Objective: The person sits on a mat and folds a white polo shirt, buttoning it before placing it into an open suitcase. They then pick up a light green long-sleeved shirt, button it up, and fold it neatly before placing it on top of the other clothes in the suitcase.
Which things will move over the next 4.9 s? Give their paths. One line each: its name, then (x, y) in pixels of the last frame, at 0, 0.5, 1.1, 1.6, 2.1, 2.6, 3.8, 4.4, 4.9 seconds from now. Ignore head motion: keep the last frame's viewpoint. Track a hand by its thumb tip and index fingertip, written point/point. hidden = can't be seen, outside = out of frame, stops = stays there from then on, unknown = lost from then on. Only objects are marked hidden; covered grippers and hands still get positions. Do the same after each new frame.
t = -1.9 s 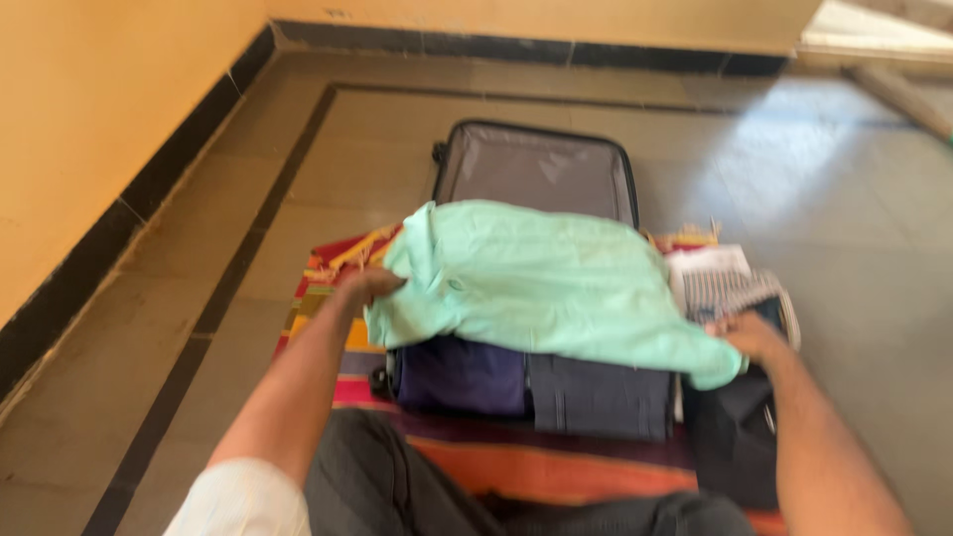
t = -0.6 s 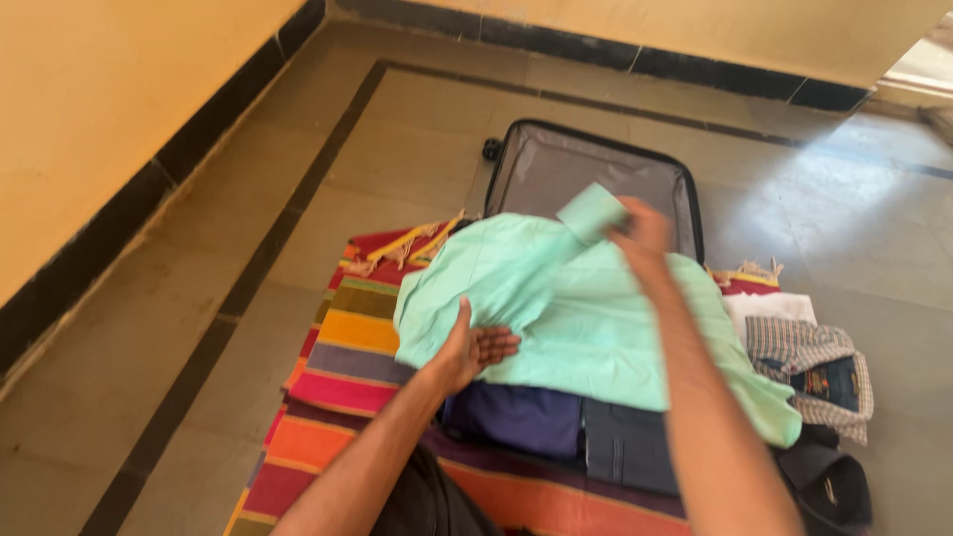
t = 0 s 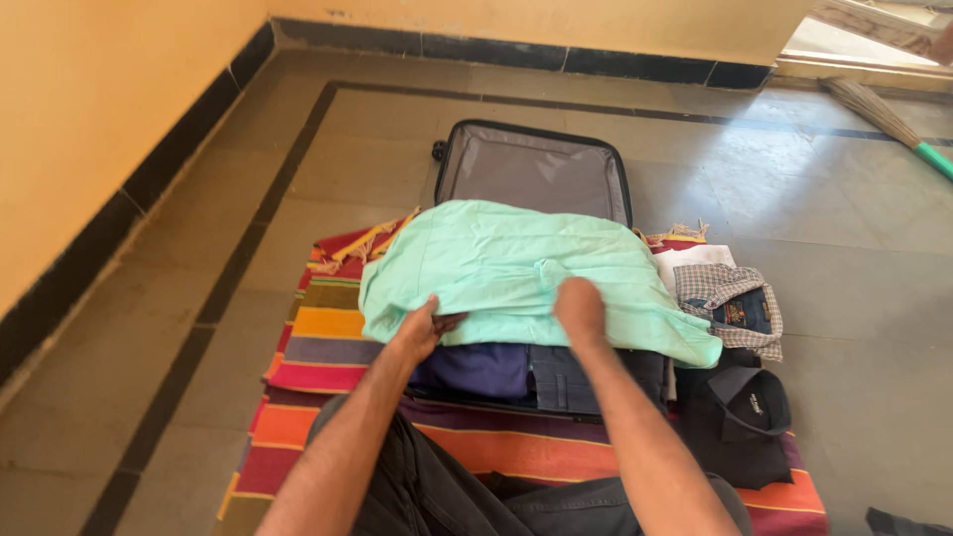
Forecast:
left hand: (434, 296)/(450, 299) (433, 299)/(442, 307) (429, 296)/(440, 306) (449, 284)/(459, 305) (444, 297)/(453, 308) (418, 287)/(440, 301) (415, 288)/(421, 292) (431, 290)/(444, 287) (429, 291)/(444, 291)
right hand: (567, 291)/(579, 286) (612, 276)/(614, 274) (608, 297)/(618, 301) (635, 299)/(654, 311) (673, 311)/(661, 304) (627, 328)/(668, 299) (664, 330)/(660, 304) (707, 330)/(695, 326) (684, 302)/(691, 298)

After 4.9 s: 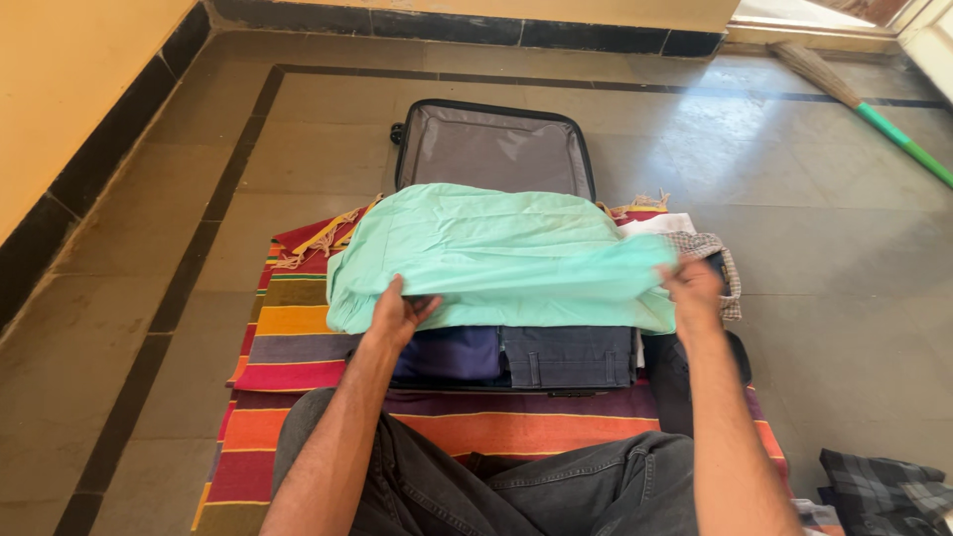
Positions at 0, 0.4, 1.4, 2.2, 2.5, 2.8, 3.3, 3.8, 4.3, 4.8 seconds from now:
left hand: (400, 274)/(415, 273) (383, 254)/(406, 263) (420, 293)/(410, 271) (417, 280)/(413, 274) (419, 289)/(404, 269) (419, 293)/(389, 268) (406, 283)/(405, 273) (427, 272)/(393, 240) (334, 285)/(315, 297) (336, 288)/(333, 284)
right hand: (656, 267)/(662, 263) (641, 289)/(656, 238) (650, 299)/(644, 283) (647, 283)/(647, 277) (646, 311)/(646, 306) (643, 280)/(654, 258) (624, 290)/(638, 276) (621, 269)/(627, 240) (674, 310)/(681, 324) (698, 302)/(722, 288)

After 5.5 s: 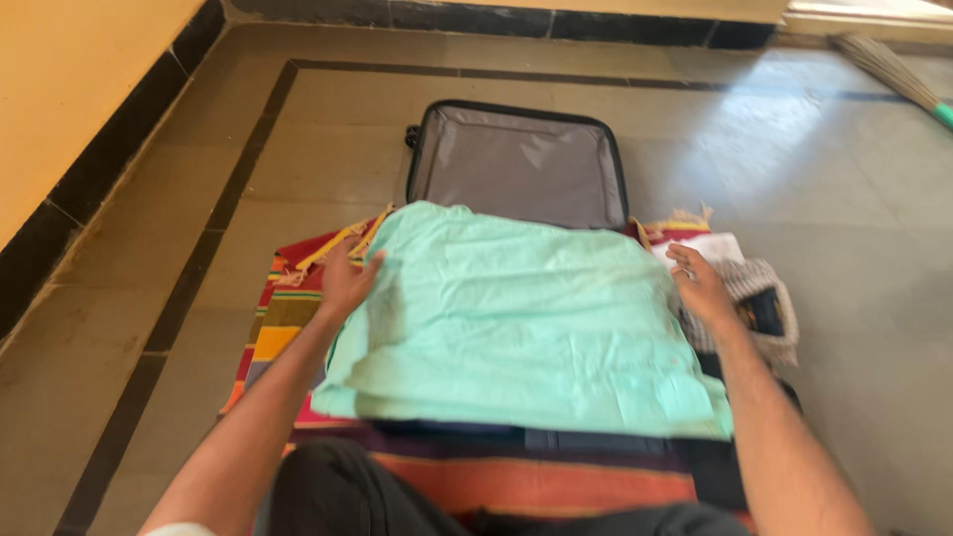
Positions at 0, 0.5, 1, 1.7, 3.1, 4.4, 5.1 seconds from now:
light green long-sleeved shirt: (518, 325) (515, 315) (523, 349) (494, 341) (512, 363) (500, 359) (501, 358)
left hand: (382, 255)/(358, 239) (362, 182)/(358, 193) (353, 329)/(356, 295) (414, 349)/(404, 311) (505, 395)/(502, 395) (522, 387)/(511, 376) (523, 392)/(508, 385)
right hand: (673, 274)/(671, 249) (674, 230)/(682, 221) (724, 370)/(701, 346) (430, 281)/(434, 235) (529, 390)/(529, 371) (604, 405)/(609, 378) (632, 371)/(638, 362)

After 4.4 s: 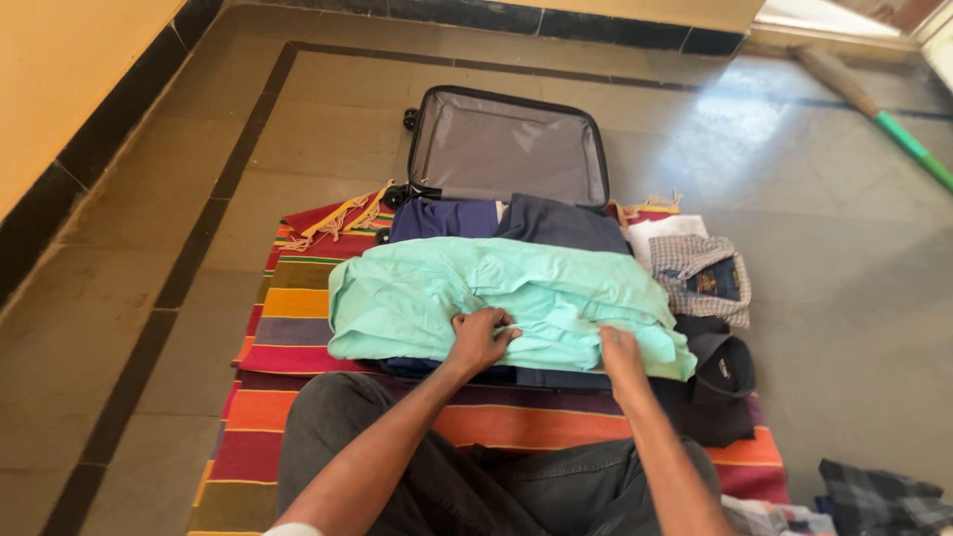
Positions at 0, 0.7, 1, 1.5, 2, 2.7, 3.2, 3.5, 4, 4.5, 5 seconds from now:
light green long-sleeved shirt: (503, 304) (505, 302) (502, 303) (502, 301) (502, 305) (507, 306) (523, 311) (530, 311) (515, 328) (520, 316) (519, 317)
left hand: (522, 327)/(512, 320) (523, 331)/(510, 325) (521, 333)/(510, 326) (519, 329)/(511, 318) (522, 332)/(513, 320) (518, 330)/(510, 311) (485, 299)/(482, 292) (398, 287)/(393, 266) (409, 332)/(412, 301) (418, 322)/(428, 312) (414, 281)/(416, 276)
right hand: (591, 341)/(596, 320) (615, 311)/(621, 304) (585, 335)/(595, 305) (656, 312)/(669, 301) (644, 324)/(641, 305) (672, 329)/(681, 294) (722, 312)/(715, 309) (703, 383)/(703, 341) (671, 370)/(651, 346) (630, 439)/(622, 392) (653, 414)/(639, 393)

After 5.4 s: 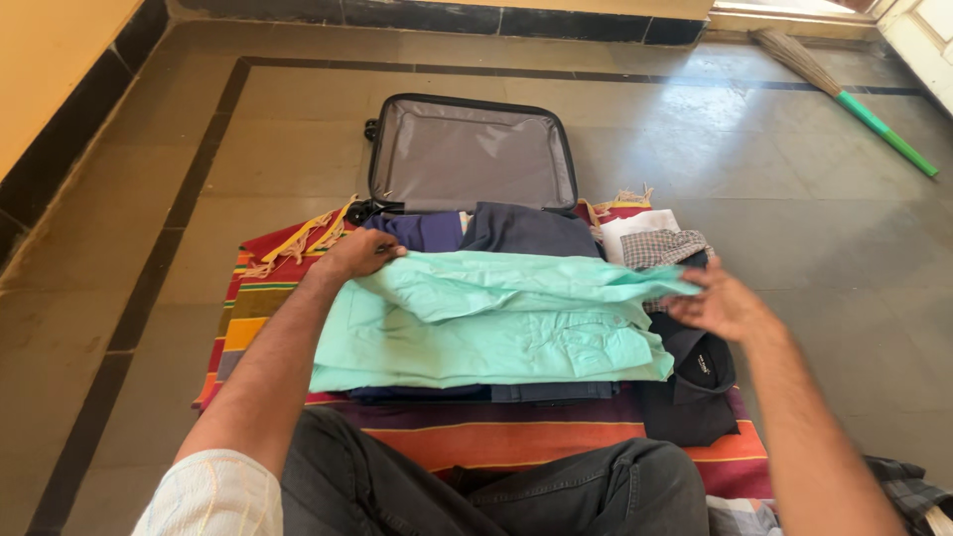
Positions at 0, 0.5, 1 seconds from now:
left hand: (401, 251)/(396, 249) (481, 312)/(485, 282) (472, 327)/(499, 296)
right hand: (691, 266)/(676, 277) (675, 322)/(664, 270) (686, 317)/(676, 316)

